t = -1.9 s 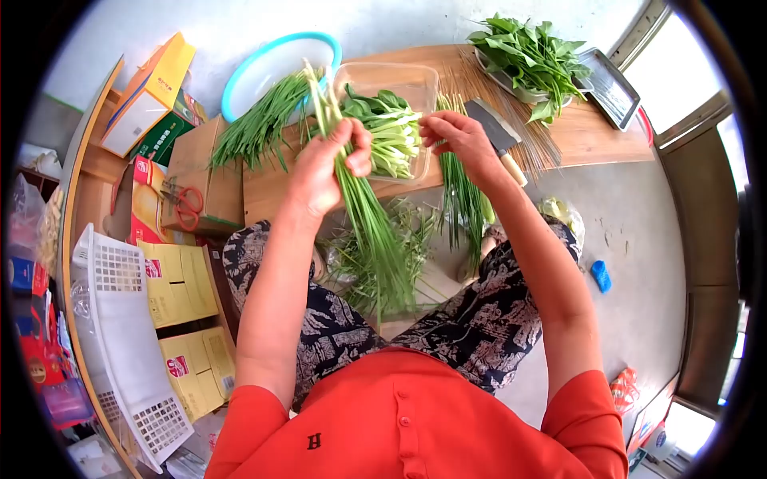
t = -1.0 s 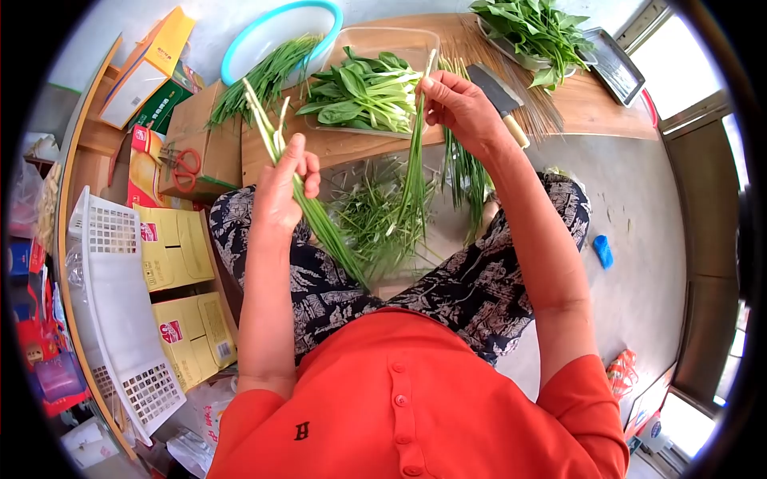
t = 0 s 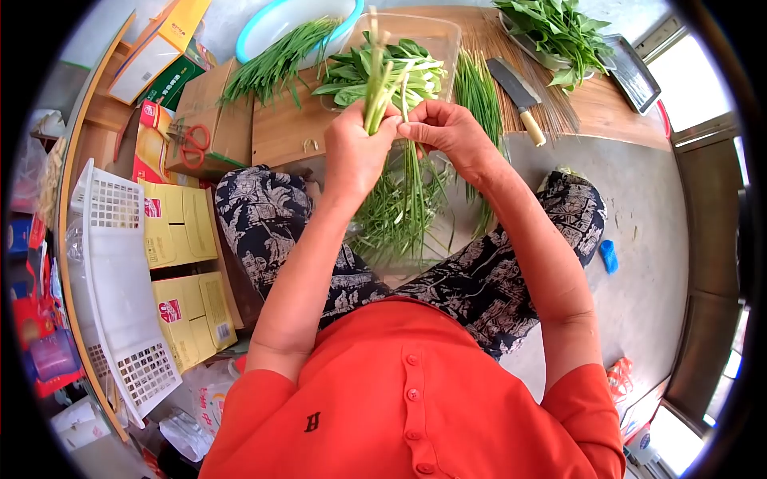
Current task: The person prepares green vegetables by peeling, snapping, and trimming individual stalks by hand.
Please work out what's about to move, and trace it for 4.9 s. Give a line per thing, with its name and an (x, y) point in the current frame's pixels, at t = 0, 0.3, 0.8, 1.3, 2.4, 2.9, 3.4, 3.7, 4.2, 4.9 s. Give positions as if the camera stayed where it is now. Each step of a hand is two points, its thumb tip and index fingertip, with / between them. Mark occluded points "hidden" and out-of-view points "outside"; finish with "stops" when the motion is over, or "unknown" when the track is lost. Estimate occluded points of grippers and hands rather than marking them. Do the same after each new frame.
bunch of green chive stalks: (375, 120) (350, 108) (369, 187) (364, 179) (383, 187) (376, 186) (375, 180) (378, 180) (322, 117) (360, 183)
small bunch of green chive stalks: (411, 156) (414, 160) (413, 168) (419, 165) (431, 127) (447, 154) (451, 150) (451, 160) (434, 176) (426, 176)
left hand: (396, 118)/(396, 119) (369, 105)/(364, 105) (396, 123)/(392, 124) (389, 118)/(389, 121) (416, 154)/(417, 147) (391, 131)/(408, 139) (414, 132)/(414, 130) (413, 129)/(411, 129) (347, 102)/(347, 104) (391, 119)/(385, 119)
right hand: (401, 129)/(409, 130) (406, 134)/(411, 138) (401, 139)/(399, 145) (407, 131)/(393, 140) (394, 131)/(398, 135) (425, 107)/(427, 110) (447, 84)/(430, 89) (420, 110)/(422, 116) (408, 147)/(414, 146) (406, 140)/(405, 146)

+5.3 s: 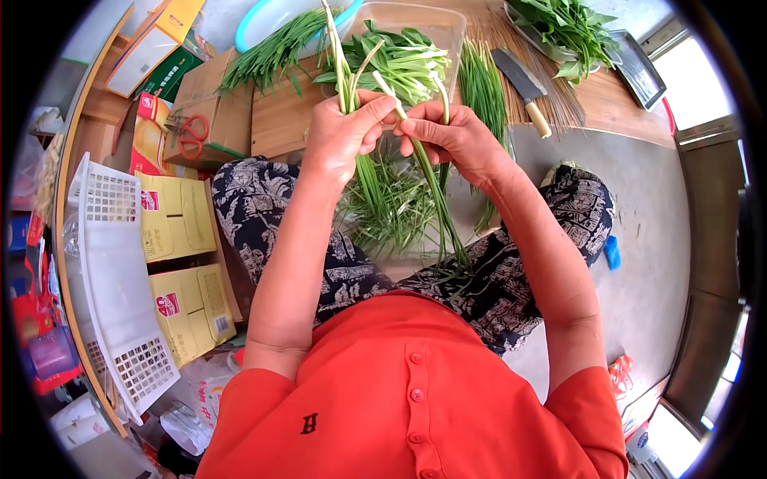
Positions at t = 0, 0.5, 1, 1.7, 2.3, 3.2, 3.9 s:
bunch of green chive stalks: (364, 170) (342, 171) (382, 189) (383, 177) (295, 160) (360, 110) (328, 109)
small bunch of green chive stalks: (434, 168) (433, 158) (451, 156) (457, 153) (480, 139) (449, 164) (459, 166)
left hand: (391, 99)/(388, 107) (359, 101)/(360, 111) (411, 129)/(410, 145) (394, 115)/(413, 117) (303, 119)/(322, 124) (399, 105)/(400, 103) (358, 105)/(355, 102)
right hand: (407, 121)/(404, 132) (428, 103)/(416, 108) (422, 94)/(413, 104) (427, 92)/(431, 97) (473, 66)/(467, 68) (409, 109)/(412, 119) (420, 113)/(419, 128)

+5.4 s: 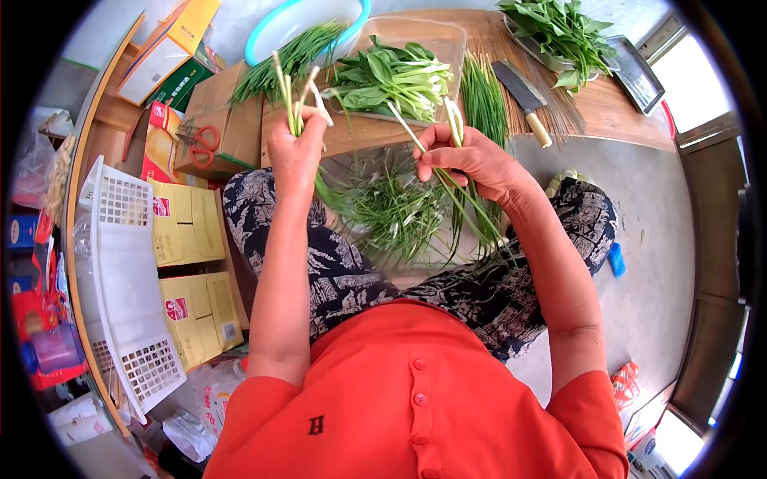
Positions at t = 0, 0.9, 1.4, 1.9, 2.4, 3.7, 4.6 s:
bunch of green chive stalks: (296, 129) (387, 183) (373, 172) (369, 174) (362, 122) (361, 166) (362, 178)
small bunch of green chive stalks: (467, 186) (454, 159) (463, 144) (445, 170) (444, 167) (449, 176) (446, 187)
left hand: (324, 114)/(324, 124) (411, 143)/(426, 150) (416, 137)/(414, 138) (393, 118)/(396, 117) (391, 116)/(391, 117) (396, 123)/(394, 126) (388, 120)/(393, 122)
right hand: (425, 156)/(418, 155) (416, 118)/(421, 125) (441, 87)/(447, 91) (407, 123)/(404, 133) (402, 123)/(409, 131) (407, 134)/(399, 144) (402, 148)/(400, 162)

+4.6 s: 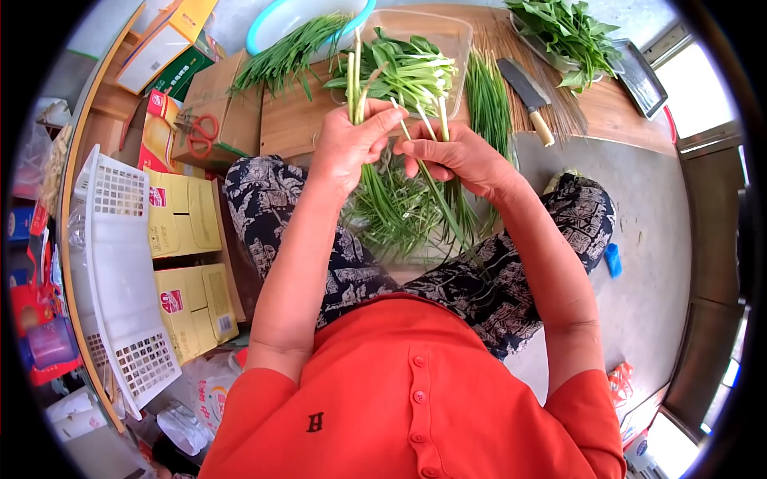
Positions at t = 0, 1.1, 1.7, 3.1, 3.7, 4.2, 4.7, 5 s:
bunch of green chive stalks: (366, 170) (361, 169) (374, 121) (368, 162) (369, 110) (366, 180) (402, 189) (352, 185)
small bunch of green chive stalks: (452, 182) (471, 146) (460, 163) (451, 173) (453, 176) (459, 164) (462, 155) (487, 143)
left hand: (395, 112)/(399, 115) (387, 112)/(399, 124) (413, 112)/(412, 112) (393, 101)/(395, 104) (394, 100)/(394, 103) (381, 111)/(391, 136) (426, 133)/(444, 163) (363, 127)/(376, 139)
right hand: (408, 141)/(406, 155) (463, 76)/(458, 83) (424, 110)/(426, 114) (415, 123)/(410, 135) (417, 122)/(410, 136) (447, 100)/(443, 106) (435, 93)/(428, 98) (467, 76)/(470, 88)

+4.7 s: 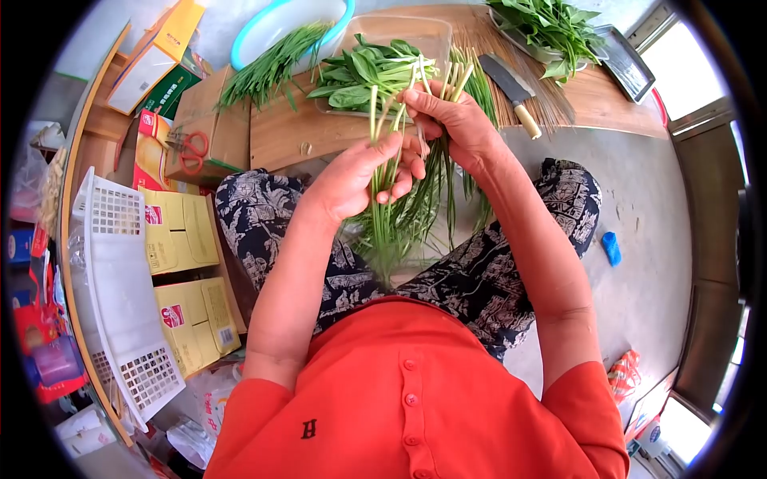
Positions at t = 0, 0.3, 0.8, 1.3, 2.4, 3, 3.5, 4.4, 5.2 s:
bunch of green chive stalks: (381, 192) (336, 192) (358, 127) (309, 116) (310, 151) (367, 172) (317, 173) (350, 156) (350, 162)
small bunch of green chive stalks: (440, 153) (464, 139) (440, 160) (434, 169) (435, 173) (430, 153) (456, 142) (433, 164) (434, 168)
left hand: (400, 135)/(422, 163) (343, 134)/(356, 145) (397, 122)/(395, 121) (330, 99)/(325, 107) (315, 98)/(315, 101) (395, 134)/(398, 145) (345, 127)/(343, 139) (372, 110)/(378, 108) (373, 108)/(378, 110)
right hand: (408, 94)/(401, 100) (438, 75)/(443, 87) (398, 104)/(408, 110) (397, 123)/(397, 128) (396, 125)/(390, 137) (391, 108)/(388, 117) (435, 75)/(438, 92) (395, 111)/(392, 118) (389, 126)/(393, 128)

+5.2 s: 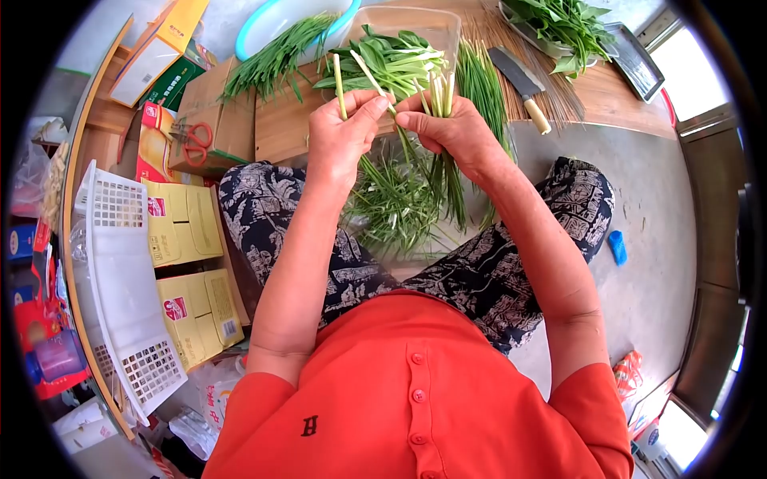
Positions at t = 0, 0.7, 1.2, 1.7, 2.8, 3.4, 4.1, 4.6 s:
bunch of green chive stalks: (357, 153) (361, 152) (340, 134) (362, 122) (338, 105) (326, 104) (334, 104) (327, 114)
small bunch of green chive stalks: (445, 162) (443, 160) (445, 166) (443, 158) (438, 132) (444, 162) stops
left hand: (382, 98)/(387, 101) (390, 100)/(392, 103) (338, 69)/(354, 73) (408, 118)/(403, 115) (374, 87)/(374, 86) (361, 84)/(359, 88) (361, 85)/(363, 89) (358, 91)/(364, 88)
right hand: (398, 117)/(402, 119) (405, 110)/(403, 121) (401, 119)/(396, 128) (414, 97)/(418, 103) (405, 126)/(409, 131) (403, 120)/(409, 122) (396, 123)/(399, 128) (404, 119)/(407, 125)

